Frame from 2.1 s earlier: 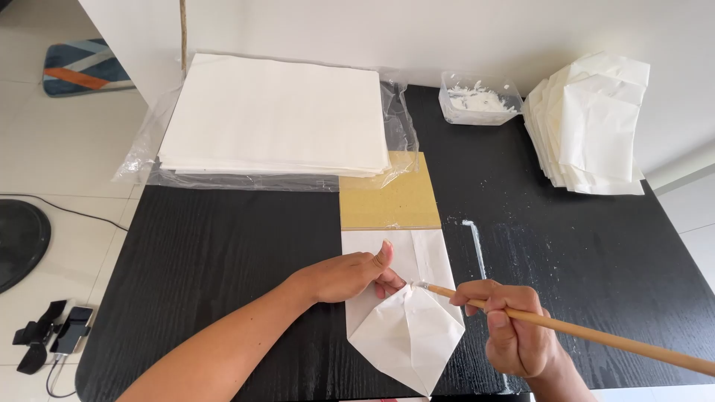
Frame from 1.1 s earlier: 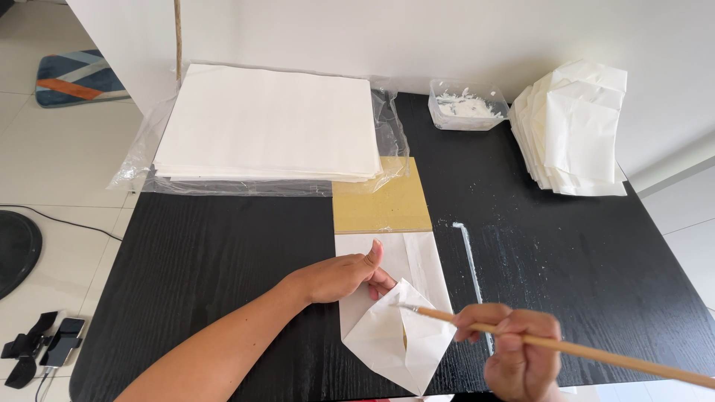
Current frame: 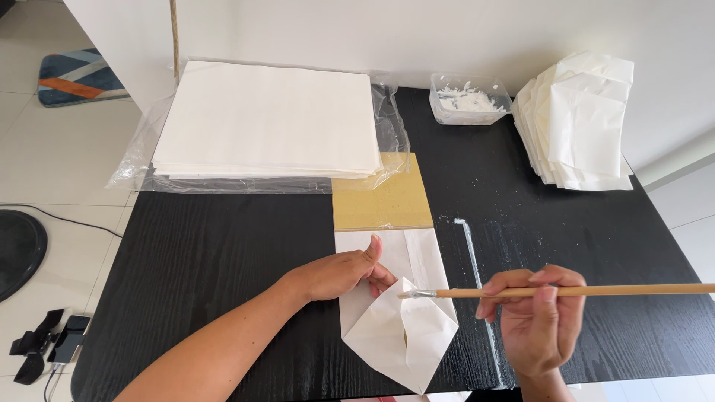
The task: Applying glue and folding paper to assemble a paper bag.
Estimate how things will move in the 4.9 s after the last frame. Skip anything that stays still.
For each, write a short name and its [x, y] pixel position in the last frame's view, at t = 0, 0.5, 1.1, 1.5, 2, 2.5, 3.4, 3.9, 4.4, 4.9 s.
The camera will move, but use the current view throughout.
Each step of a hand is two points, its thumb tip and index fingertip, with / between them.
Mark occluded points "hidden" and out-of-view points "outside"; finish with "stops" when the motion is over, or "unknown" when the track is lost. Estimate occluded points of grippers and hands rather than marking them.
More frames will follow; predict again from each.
wooden glue brush: [559, 291] [560, 322] [541, 285] [547, 303] [550, 301] [502, 369] [446, 373] [424, 368] [454, 370] [469, 366]
left hand: [381, 240]/[393, 302] [391, 294]/[398, 306] [387, 270]/[391, 301] [387, 263]/[402, 300] stops
right hand: [546, 289]/[535, 286] [540, 318]/[531, 315] [498, 283]/[489, 281] [530, 299]/[518, 296] [518, 290]/[509, 289] [502, 366]/[479, 370] [444, 397]/[438, 374] [443, 371]/[432, 376] [452, 370]/[429, 365] [477, 376]/[461, 380]

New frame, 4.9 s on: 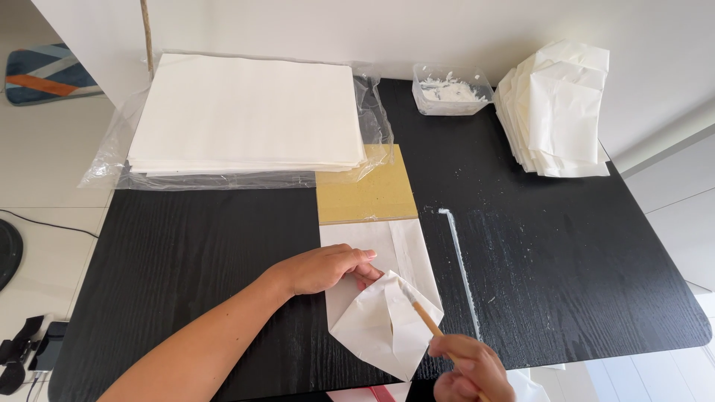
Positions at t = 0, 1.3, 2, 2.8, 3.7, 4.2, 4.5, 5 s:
wooden glue brush: [452, 352] [518, 322] [501, 85] [494, 112] stops
white paper bag being folded: [382, 293] [382, 292] [383, 267] [383, 294] stops
left hand: [373, 255]/[391, 292] [373, 248]/[391, 294] [354, 315]/[396, 282] [367, 326]/[373, 258] outside/[388, 307] outside/[388, 307] [405, 388]/[384, 312] [391, 356]/[382, 318]
right hand: [462, 362]/[447, 367] [497, 315]/[538, 308] [492, 87]/[477, 89] [419, 317]/[408, 283] [431, 332]/[395, 319] [420, 367]/[395, 320] [417, 368]/[396, 317] [405, 360]/[392, 341]

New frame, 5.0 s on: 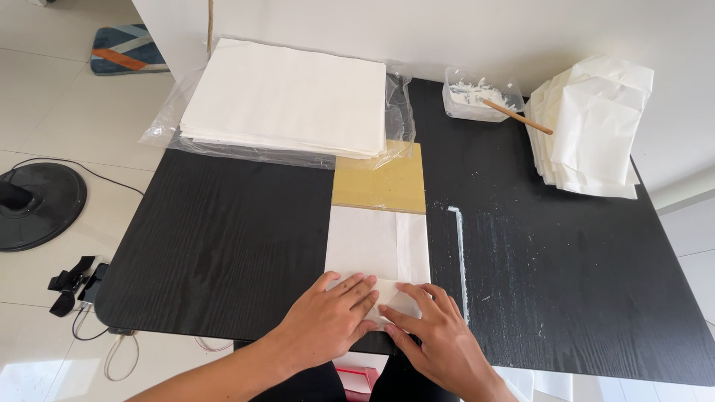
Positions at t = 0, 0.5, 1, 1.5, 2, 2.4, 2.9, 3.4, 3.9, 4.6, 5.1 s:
wooden glue brush: [512, 114] [512, 114] [529, 103] [567, 96] [579, 128] [566, 274] [497, 305] [496, 320] [519, 334] [546, 349] [510, 359]
left hand: [378, 324]/[377, 291] [378, 301]/[374, 296] [369, 306]/[370, 292] [387, 330]/[373, 290] [373, 340]/[369, 339] [379, 357]/[378, 287] [383, 348]/[382, 279] [385, 361]/[381, 279] [394, 372]/[380, 278] [393, 370]/[379, 278] [385, 363]/[381, 280]
right hand: [390, 329]/[381, 310] [421, 258]/[432, 242] [530, 101]/[526, 105] [569, 97]/[567, 98] [612, 122]/[589, 128] [572, 269]/[547, 277] [494, 307]/[477, 304] [480, 324]/[450, 334] [494, 339]/[461, 334] [523, 354]/[481, 343] [489, 362]/[459, 362]

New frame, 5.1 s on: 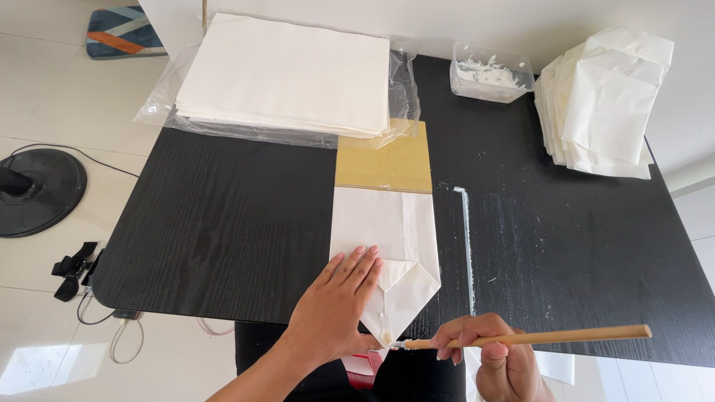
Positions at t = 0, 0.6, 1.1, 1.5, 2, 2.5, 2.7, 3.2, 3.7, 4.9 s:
wooden glue brush: [516, 338] [512, 331] [540, 329] [517, 330] [514, 296] [504, 295] [526, 299] [488, 295] [567, 348] [516, 375]
left hand: [386, 345]/[382, 262] [383, 346]/[381, 260] [383, 347]/[382, 262] [384, 343]/[380, 261] [384, 341]/[367, 265] stops
right hand: [494, 342]/[462, 343] [487, 334]/[456, 334] [520, 335]/[478, 323] [500, 337]/[466, 339] [488, 293]/[475, 294] [481, 292]/[470, 293] [501, 294]/[489, 294] [467, 293]/[456, 293] [542, 344]/[525, 331] [461, 364]/[458, 356]

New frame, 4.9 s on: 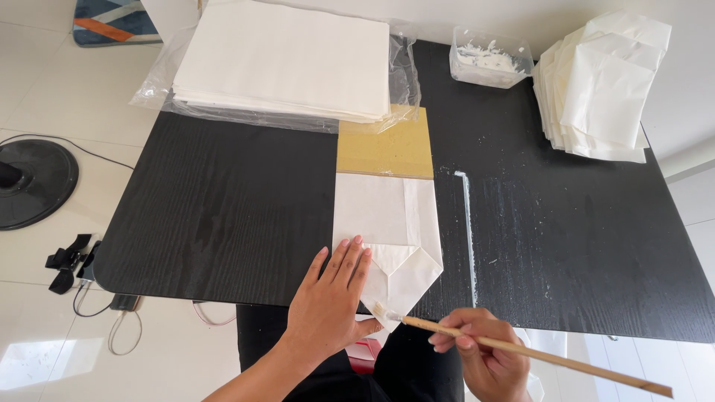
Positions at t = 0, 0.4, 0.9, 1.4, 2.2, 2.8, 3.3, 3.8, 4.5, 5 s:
wooden glue brush: [520, 349] [533, 357] [528, 359] [508, 332] [506, 323] [498, 292] [570, 316] [448, 377] [461, 356] [548, 332]
left hand: [388, 320]/[368, 249] [380, 319]/[369, 249] [388, 319]/[368, 249] [384, 322]/[368, 249] [385, 318]/[367, 250] [387, 319]/[369, 250] [382, 321]/[368, 249] [376, 316]/[370, 249] stops
right hand: [466, 340]/[463, 333] [484, 347]/[487, 340] [465, 346]/[467, 341] [451, 325]/[455, 318] [452, 315]/[452, 309] [456, 293]/[455, 292] [520, 307]/[520, 304] [446, 378]/[447, 377] [461, 356]/[456, 354] [499, 320]/[493, 315]

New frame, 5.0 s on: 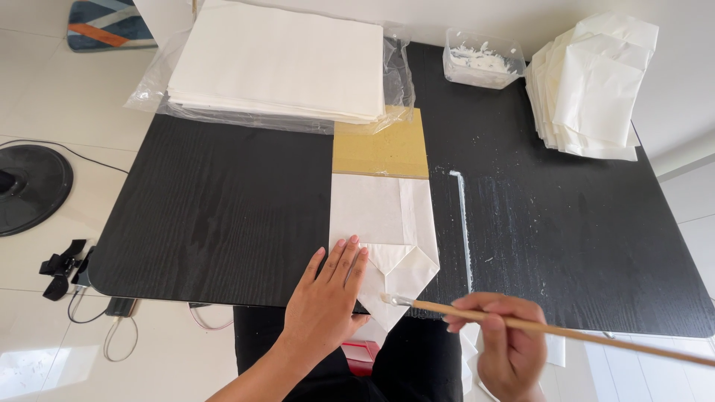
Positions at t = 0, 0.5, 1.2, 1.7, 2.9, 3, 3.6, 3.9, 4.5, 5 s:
wooden glue brush: [542, 327] [536, 314] [423, 375] [453, 364] [441, 368] [455, 367] [471, 351] [469, 356] [481, 355] [461, 355]
right hand: [493, 316]/[487, 312] [490, 305]/[487, 301] [424, 397]/[421, 395] [458, 367]/[449, 368] [437, 365]/[434, 365] [454, 369]/[446, 360] [449, 339]/[444, 332] [453, 346]/[446, 339] [433, 340]/[425, 332] [427, 341]/[423, 330]

